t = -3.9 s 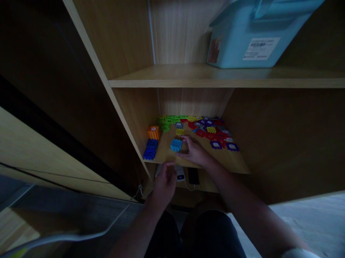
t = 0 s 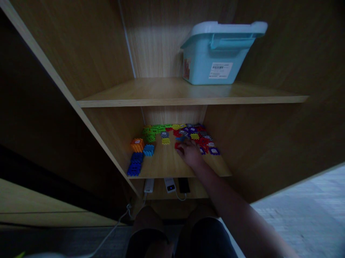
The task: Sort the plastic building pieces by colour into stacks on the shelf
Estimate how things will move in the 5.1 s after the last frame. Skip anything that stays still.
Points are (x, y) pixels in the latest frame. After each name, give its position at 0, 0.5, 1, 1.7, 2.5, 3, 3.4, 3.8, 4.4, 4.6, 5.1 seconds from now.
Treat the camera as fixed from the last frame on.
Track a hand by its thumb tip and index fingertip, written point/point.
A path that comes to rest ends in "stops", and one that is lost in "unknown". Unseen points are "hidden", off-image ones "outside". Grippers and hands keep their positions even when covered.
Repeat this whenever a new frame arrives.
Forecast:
red square building piece: hidden hidden hidden hidden hidden (192, 142) (192, 143) (186, 144) (179, 145) (176, 147) (176, 148)
right hand: (178, 150)/(179, 148) (180, 153)/(175, 154) (180, 153)/(175, 153) (179, 154)/(175, 155) (191, 146)/(195, 143) (191, 146)/(196, 143) (191, 147)/(199, 138) (187, 147)/(182, 143) (185, 151)/(180, 149) (180, 152)/(178, 151) (183, 154)/(175, 152)

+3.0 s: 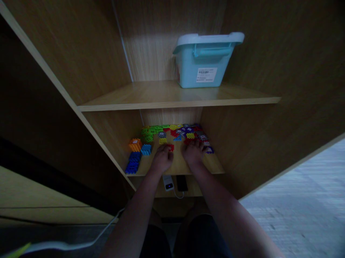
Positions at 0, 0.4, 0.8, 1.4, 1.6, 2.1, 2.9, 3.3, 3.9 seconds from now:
red square building piece: (188, 142) (188, 142) (182, 144) (175, 145) (173, 146) (172, 148) stops
right hand: (186, 146)/(192, 143) (187, 146)/(194, 138) (183, 146)/(178, 143) (180, 150)/(177, 148) (176, 152)/(174, 150) (178, 153)/(172, 152) (174, 153)/(173, 152) (174, 152)/(172, 152) (174, 153)/(173, 149)

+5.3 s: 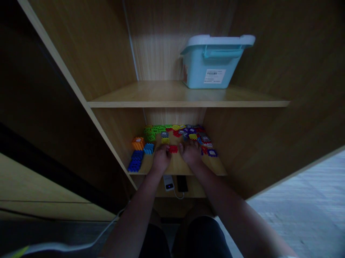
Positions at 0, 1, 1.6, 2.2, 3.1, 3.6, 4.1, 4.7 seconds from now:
red square building piece: hidden (177, 140) (177, 134) (166, 145) (172, 145) (173, 148) stops
left hand: (168, 152)/(171, 149) (168, 152)/(170, 149) (167, 151)/(169, 148) (168, 149)/(168, 142) (162, 146)/(163, 142) (169, 153)/(169, 148) stops
right hand: (181, 145)/(183, 143) (178, 143)/(178, 139) (181, 141)/(178, 138) (169, 154)/(164, 150) (174, 150)/(175, 145) (176, 152)/(176, 145) stops

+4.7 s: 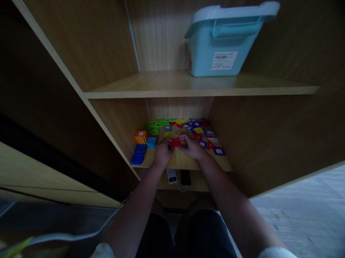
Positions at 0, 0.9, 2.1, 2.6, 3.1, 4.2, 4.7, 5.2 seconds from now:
red square building piece: hidden hidden hidden (192, 137) (191, 133) (178, 140) (175, 139) (178, 139)
right hand: (179, 147)/(179, 138) (179, 147)/(178, 138) (194, 139)/(194, 137) (194, 139)/(194, 138) (195, 135)/(194, 130) (179, 142)/(178, 138) (176, 145)/(176, 139) (178, 144)/(180, 136)

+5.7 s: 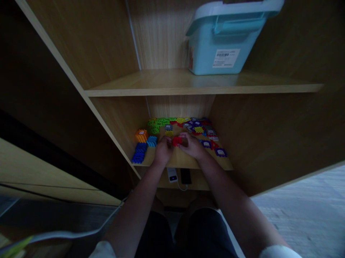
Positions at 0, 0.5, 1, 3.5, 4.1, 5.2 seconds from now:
red square building piece: hidden hidden hidden hidden (203, 125) (175, 137)
right hand: (178, 145)/(179, 135) (178, 145)/(179, 135) (179, 146)/(179, 136) (200, 124)/(202, 124) (203, 122)/(201, 120) (179, 144)/(178, 141)

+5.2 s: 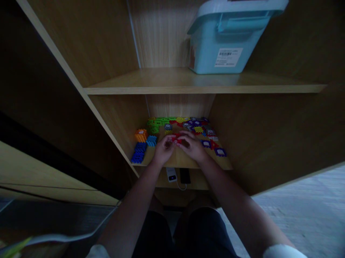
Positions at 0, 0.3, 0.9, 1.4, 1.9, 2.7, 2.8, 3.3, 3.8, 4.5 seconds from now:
red square building piece: hidden hidden hidden hidden hidden hidden hidden hidden (198, 134) (195, 128)
right hand: (179, 143)/(178, 140) (178, 143)/(178, 140) (180, 143)/(179, 137) (180, 144)/(179, 138) (180, 144)/(179, 137) (188, 138)/(194, 135) (188, 138)/(194, 135) (193, 135)/(193, 128) (197, 133)/(196, 130) (201, 131)/(202, 131)

